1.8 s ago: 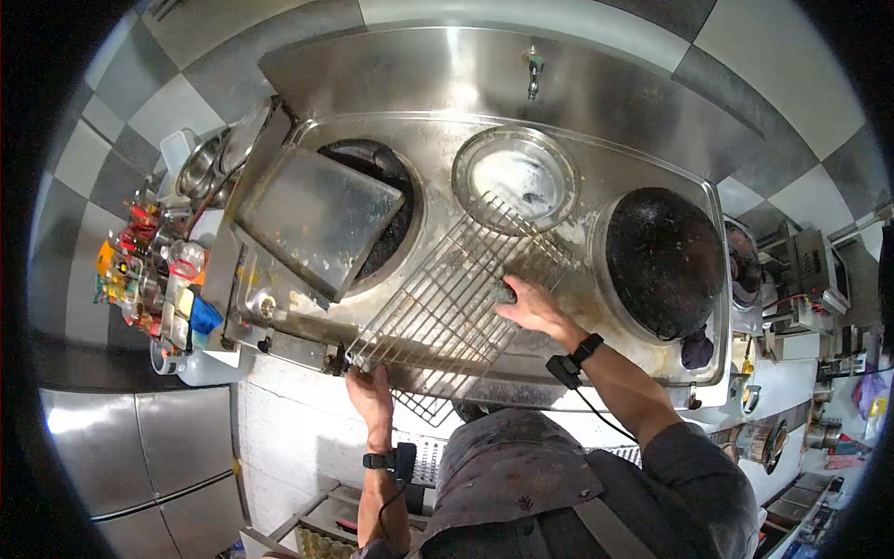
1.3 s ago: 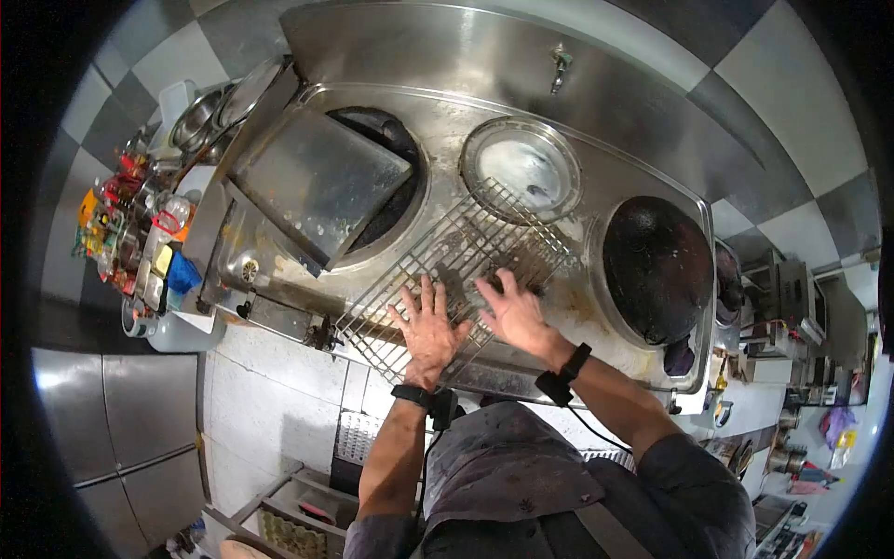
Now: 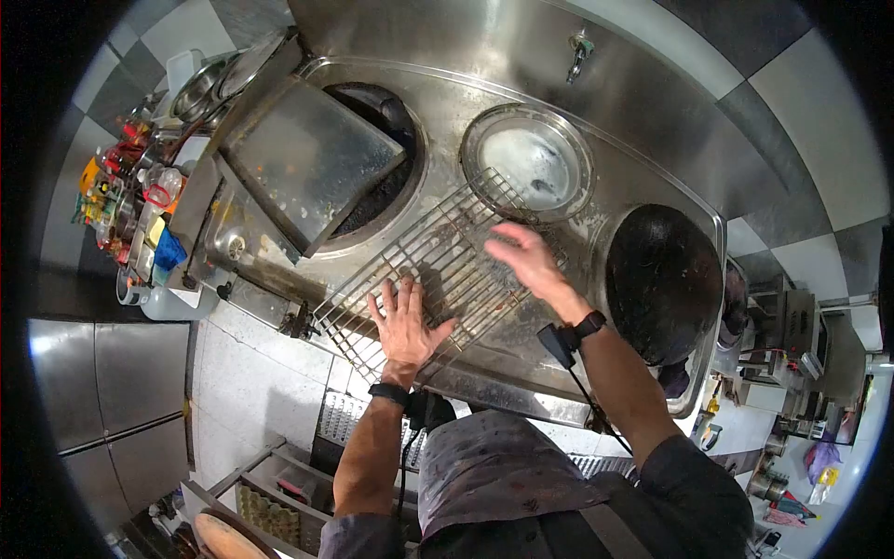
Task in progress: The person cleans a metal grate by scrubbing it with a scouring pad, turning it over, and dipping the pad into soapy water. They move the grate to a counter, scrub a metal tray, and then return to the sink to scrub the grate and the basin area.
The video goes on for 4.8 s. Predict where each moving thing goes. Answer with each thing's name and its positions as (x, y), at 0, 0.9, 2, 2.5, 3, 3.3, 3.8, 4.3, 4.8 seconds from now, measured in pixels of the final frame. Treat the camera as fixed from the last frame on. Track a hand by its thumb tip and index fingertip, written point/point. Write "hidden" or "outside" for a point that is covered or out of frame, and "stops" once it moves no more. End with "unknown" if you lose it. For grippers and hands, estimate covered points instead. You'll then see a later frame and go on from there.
metal wire grate: (440, 274) (433, 276) (433, 271) (435, 270) (434, 269) (431, 270) (430, 270) (422, 274) (422, 275)
gray scouring pad: (500, 245) (514, 238) (455, 266) (442, 265) (433, 252) (532, 186) (529, 187) (478, 191) (466, 197)
right hand: (490, 245)/(491, 232) (512, 255)/(502, 239) (458, 290)/(456, 276) (448, 283)/(447, 269) (441, 271)/(437, 261) (492, 221)/(492, 206) (493, 216)/(492, 207) (473, 213)/(472, 196) (460, 224)/(458, 210)

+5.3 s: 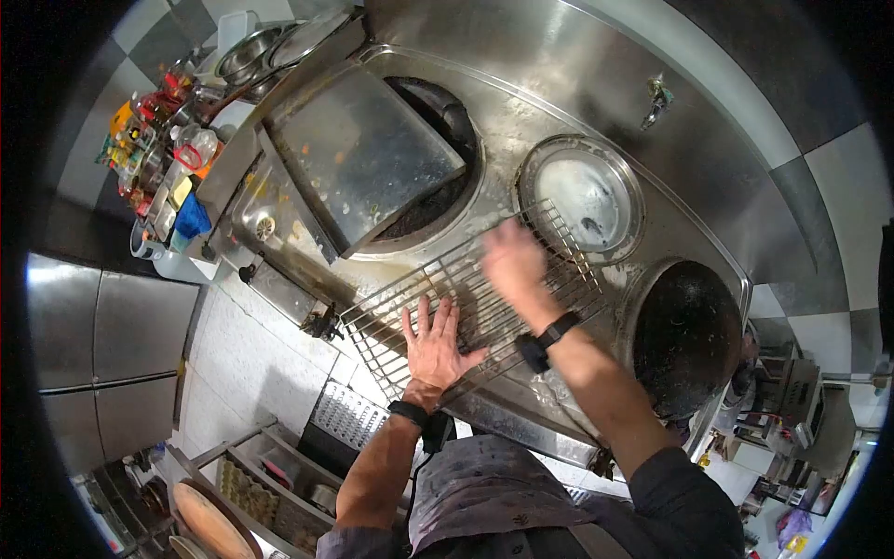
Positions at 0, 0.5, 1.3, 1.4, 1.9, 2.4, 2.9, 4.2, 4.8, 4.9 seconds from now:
metal wire grate: (469, 296) (465, 299) (479, 303) (481, 303) (482, 307) (477, 308) (481, 310) (484, 298) (484, 305) (480, 305)
gray scouring pad: (497, 235) (519, 222) (564, 261) (518, 294) (545, 338) (520, 245) (559, 306) (527, 285) (595, 270) (594, 270)
left hand: (488, 352)/(453, 305) (488, 350)/(452, 307) (491, 356)/(455, 313) (491, 357)/(455, 312) (489, 358)/(456, 314) (489, 356)/(456, 312) (490, 359)/(457, 314) (488, 349)/(451, 306) (369, 339)/(344, 326) (364, 342)/(342, 332)
right hand: (485, 258)/(488, 247) (515, 252)/(514, 238) (554, 283)/(550, 267) (514, 319)/(510, 302) (546, 352)/(540, 332) (514, 273)/(508, 259) (548, 331)/(548, 308) (521, 310)/(523, 290) (591, 279)/(603, 263) (586, 282)/(599, 263)

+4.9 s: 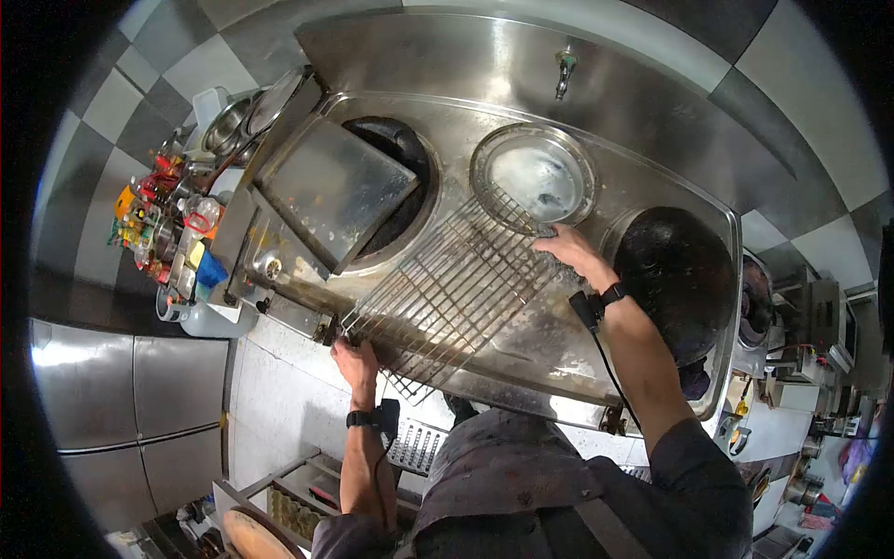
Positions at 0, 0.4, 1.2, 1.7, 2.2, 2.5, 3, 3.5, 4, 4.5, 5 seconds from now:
metal wire grate: (451, 288) (450, 292) (450, 272) (463, 287) (446, 301) (447, 291) (447, 269) (451, 269) (449, 276) stops
gray scouring pad: (545, 233) (547, 241) (586, 212) (556, 206) (574, 288) (579, 233) (528, 154) (535, 167) (478, 248) (521, 219) (495, 265)
left hand: (365, 341)/(347, 337) (363, 349)/(362, 353) (306, 347)/(316, 322) (359, 364)/(370, 353) (372, 367)/(368, 356) (371, 361)/(353, 353) (463, 314)/(428, 279) stops
right hand: (535, 244)/(552, 228) (542, 257)/(547, 227) (565, 222)/(584, 192) (550, 216)/(549, 196) (572, 296)/(569, 270) (572, 245)/(574, 218) (524, 168)/(531, 145) (526, 183)/(536, 164) (482, 266)/(475, 250) (513, 243)/(512, 229) (501, 277)/(495, 260)

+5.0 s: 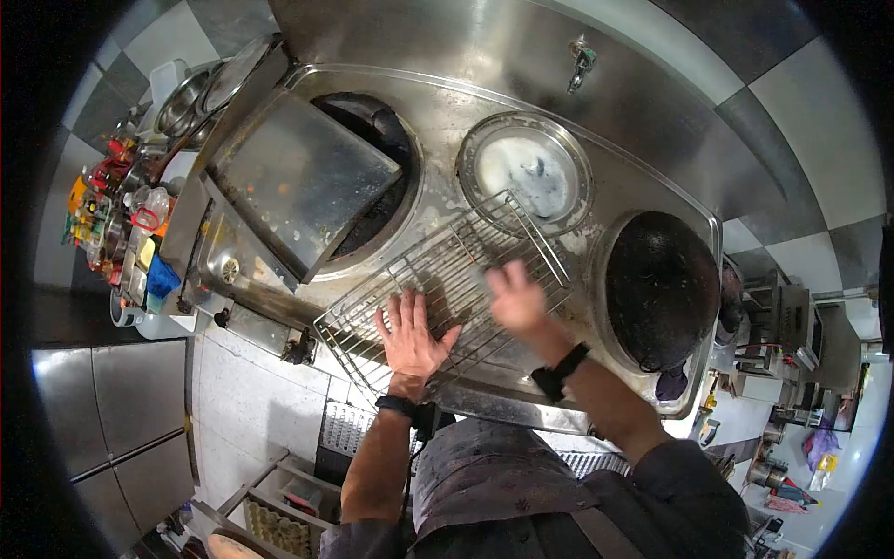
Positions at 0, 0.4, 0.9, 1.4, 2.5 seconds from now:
gray scouring pad: (493, 277) (551, 239) (483, 195) (420, 262) (458, 229)
right hand: (499, 289)/(495, 272) (540, 253)/(541, 229) (474, 226)/(466, 212) (425, 273)/(423, 260) (464, 259)/(451, 246)

